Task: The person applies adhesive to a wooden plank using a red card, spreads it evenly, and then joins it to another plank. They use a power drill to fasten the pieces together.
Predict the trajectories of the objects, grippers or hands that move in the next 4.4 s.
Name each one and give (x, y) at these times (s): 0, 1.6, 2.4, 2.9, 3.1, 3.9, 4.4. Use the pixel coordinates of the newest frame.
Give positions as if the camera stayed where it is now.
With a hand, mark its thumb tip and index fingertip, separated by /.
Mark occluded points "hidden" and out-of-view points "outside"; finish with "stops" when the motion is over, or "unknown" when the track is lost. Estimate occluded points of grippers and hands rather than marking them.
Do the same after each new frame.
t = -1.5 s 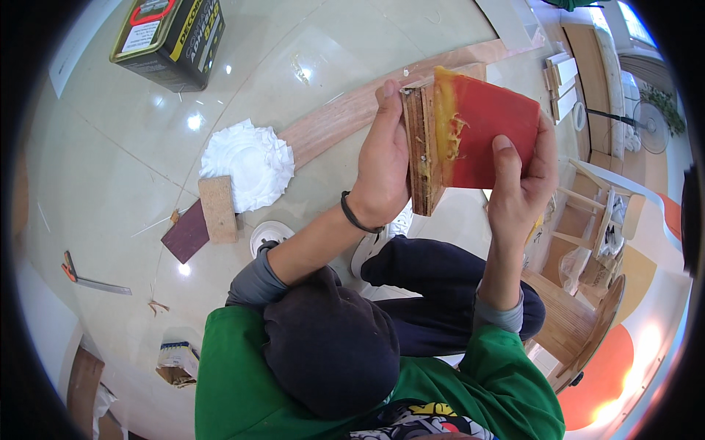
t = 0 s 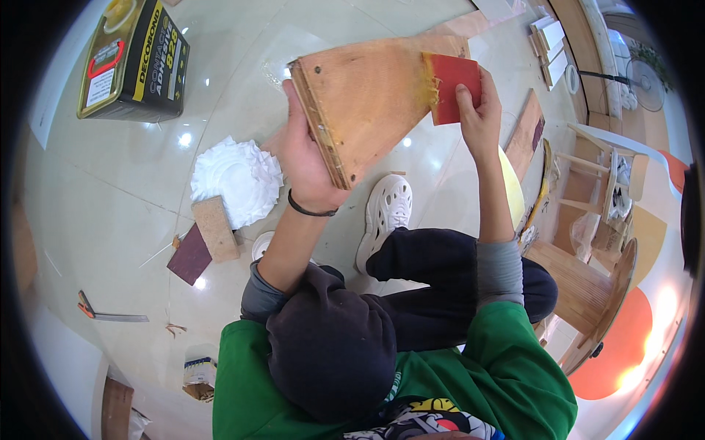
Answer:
wooden plank with purple patch and screws: (369, 104) (359, 109) (285, 140) (281, 143) (265, 148) (241, 182) (241, 182)
red spreader card: (454, 88) (604, 131) (443, 94) (467, 90) (457, 96) (415, 104) (412, 106)
left hand: (276, 93)/(351, 61) (218, 130)/(308, 87) (97, 233)/(109, 167) (91, 248)/(90, 181) (73, 278)/(68, 220) (102, 310)/(95, 274) (102, 313)/(92, 279)
right hand: (460, 84)/(469, 65) (624, 152)/(619, 113) (457, 91)/(452, 78) (479, 88)/(477, 78) (469, 91)/(466, 83) (424, 102)/(426, 90) (418, 106)/(418, 94)

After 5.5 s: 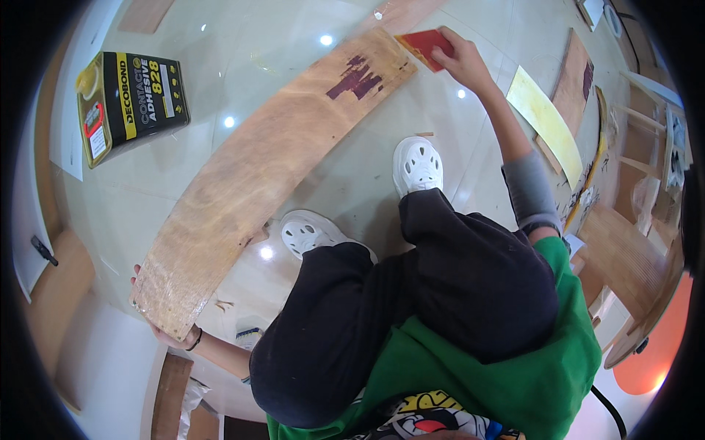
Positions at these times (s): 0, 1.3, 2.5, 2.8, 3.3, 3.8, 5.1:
wooden plank with purple patch and screws: (259, 168) (258, 170) (257, 174) (254, 179) (252, 174) (251, 178) (253, 189)
red spreader card: (425, 48) (405, 30) (430, 62) (421, 70) (452, 73) (442, 58) (437, 71)
right hand: (433, 49)/(433, 36) (412, 32)/(410, 19) (435, 61)/(432, 46) (428, 69)/(427, 54) (462, 70)/(458, 55) (447, 53)/(448, 36) (440, 70)/(422, 39)

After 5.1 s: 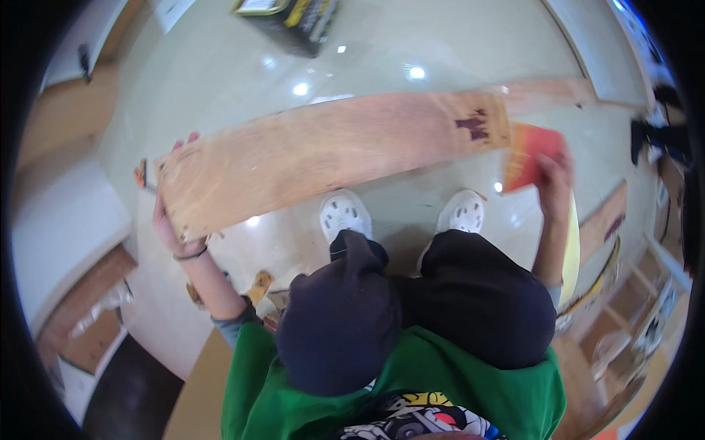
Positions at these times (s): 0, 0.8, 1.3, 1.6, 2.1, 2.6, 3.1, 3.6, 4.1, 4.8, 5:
wooden plank with purple patch and screws: (336, 148) (364, 125) (497, 133) (615, 184) (606, 227) (595, 231) (588, 233) stops
red spreader card: (532, 156) (503, 179) (580, 241) (606, 276) (593, 291) (588, 290) (586, 293) (591, 290) (615, 310) (563, 190) (529, 95)
small tan wood block: hidden (375, 205) (375, 205) hidden hidden hidden hidden hidden hidden (304, 154) (298, 171)
left hand: (162, 180)/(180, 145) (165, 162)/(177, 140) (270, 57)/(289, 43) (577, 25)/(596, 47) (621, 151)/(619, 157) (608, 161)/(604, 167) (602, 145)/(585, 155) (602, 149)/(575, 140) (646, 125)/(650, 102) (339, 175)/(320, 164) (322, 113)/(265, 114)
right hand: (536, 157)/(535, 129) (489, 168)/(487, 143) (569, 227)/(574, 208) (599, 269)/(602, 259) (583, 288)/(585, 283) (577, 290)/(577, 287) (576, 294)/(576, 291) (582, 288)/(581, 285) (607, 312)/(609, 306) (548, 172)/(543, 157) (510, 88)/(499, 69)

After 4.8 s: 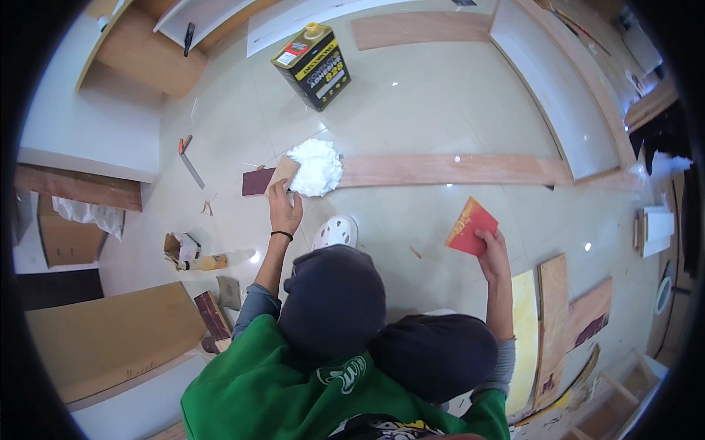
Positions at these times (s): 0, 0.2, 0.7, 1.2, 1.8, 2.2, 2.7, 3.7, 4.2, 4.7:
red spreader card: (471, 228) (381, 110) (297, 32) (252, 41) (539, 276) (466, 434) (470, 425) stops
black and yellow adhesive can: (314, 68) (314, 68) (308, 62) (256, 78) (526, 192) (469, 392) stops
white cloth wad: (315, 167) (315, 167) (315, 167) (315, 167) (315, 167) (315, 167) (315, 167) (321, 158) (318, 169) (474, 371)
small tan wood block: (283, 175) (275, 187) (275, 187) (275, 187) (275, 187) (275, 187) (275, 187) (282, 177) hidden hidden
left hand: (296, 194)/(285, 179) (300, 147)/(266, 134) (321, 79)/(280, 72) (268, 94)/(264, 86) (486, 210)/(508, 199) (509, 201)/(517, 190) (416, 274)/(423, 270) (329, 192)/(312, 164) (310, 176)/(315, 149) (411, 320)/(450, 323)
right hand: (478, 229)/(477, 217) (403, 125)/(399, 113) (321, 44)/(315, 26) (356, 47)/(348, 31) (482, 280)/(549, 279) (452, 384)/(455, 406) (452, 387)/(455, 402) (414, 350)/(423, 348) (422, 322)/(429, 321) (439, 327)/(439, 305)

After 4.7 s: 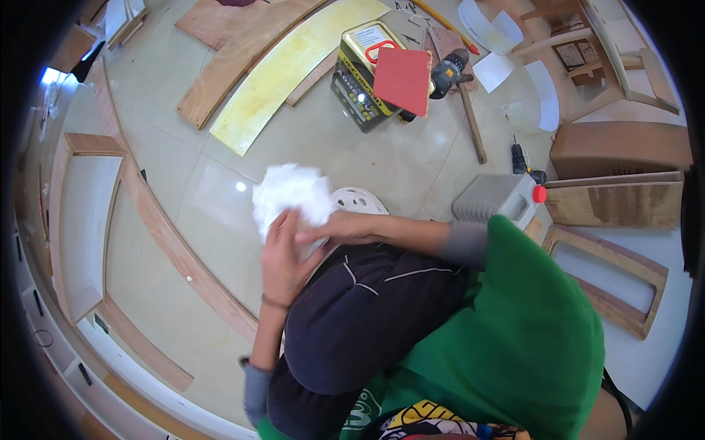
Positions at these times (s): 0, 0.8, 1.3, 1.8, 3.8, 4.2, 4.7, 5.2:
white cloth wad: (293, 201) (482, 74) (470, 76) stops
wooden drawer box with white interior: (85, 225) (85, 225) (85, 225) (85, 225) (92, 247) (88, 244) (159, 336) (188, 332)
left hand: (321, 249)/(295, 209) (236, 279)/(221, 277) (269, 277)/(263, 274) (236, 313)/(231, 311) (123, 347)/(130, 328) (101, 361)/(83, 329) outside/(183, 410) (254, 426)/(205, 376)
right hand: (299, 235)/(290, 227) (457, 96)/(474, 75) (363, 179)/(357, 168) (216, 292)/(222, 291) (78, 211)/(77, 215) (80, 214)/(70, 209) (81, 247)/(72, 239) (95, 220)/(91, 215)

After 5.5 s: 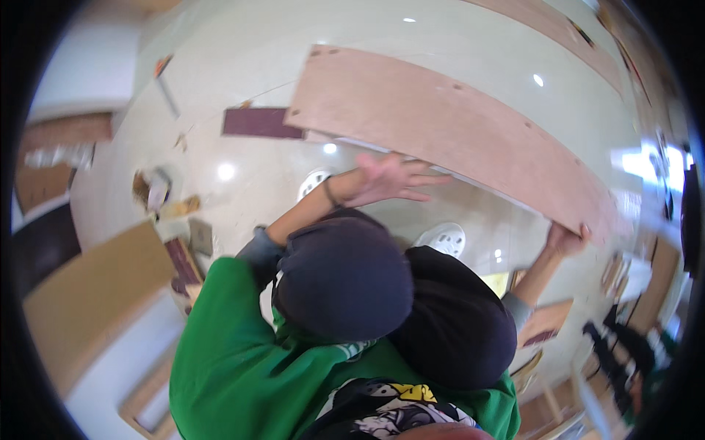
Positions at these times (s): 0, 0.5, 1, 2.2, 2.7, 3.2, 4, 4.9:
wooden drawer box with white interior: (457, 137) (449, 149) (490, 141) stops
black cordless power drill: hidden hidden hidden (420, 427) (383, 406) (383, 396) (377, 396) (364, 390)
left hand: (350, 157)/(440, 144) (289, 177)/(294, 174) (225, 246)/(236, 249) (641, 109)/(645, 106) (513, 229)/(520, 237) (375, 233)/(386, 237) (498, 385)/(505, 383) (461, 301)/(499, 313)
right hand: (584, 228)/(591, 202) (572, 230)/(557, 205) (469, 204)/(446, 187) (440, 324)/(456, 299) (381, 376)/(381, 389) (380, 367)/(382, 376) (376, 367)/(376, 377) (364, 365)/(365, 370)

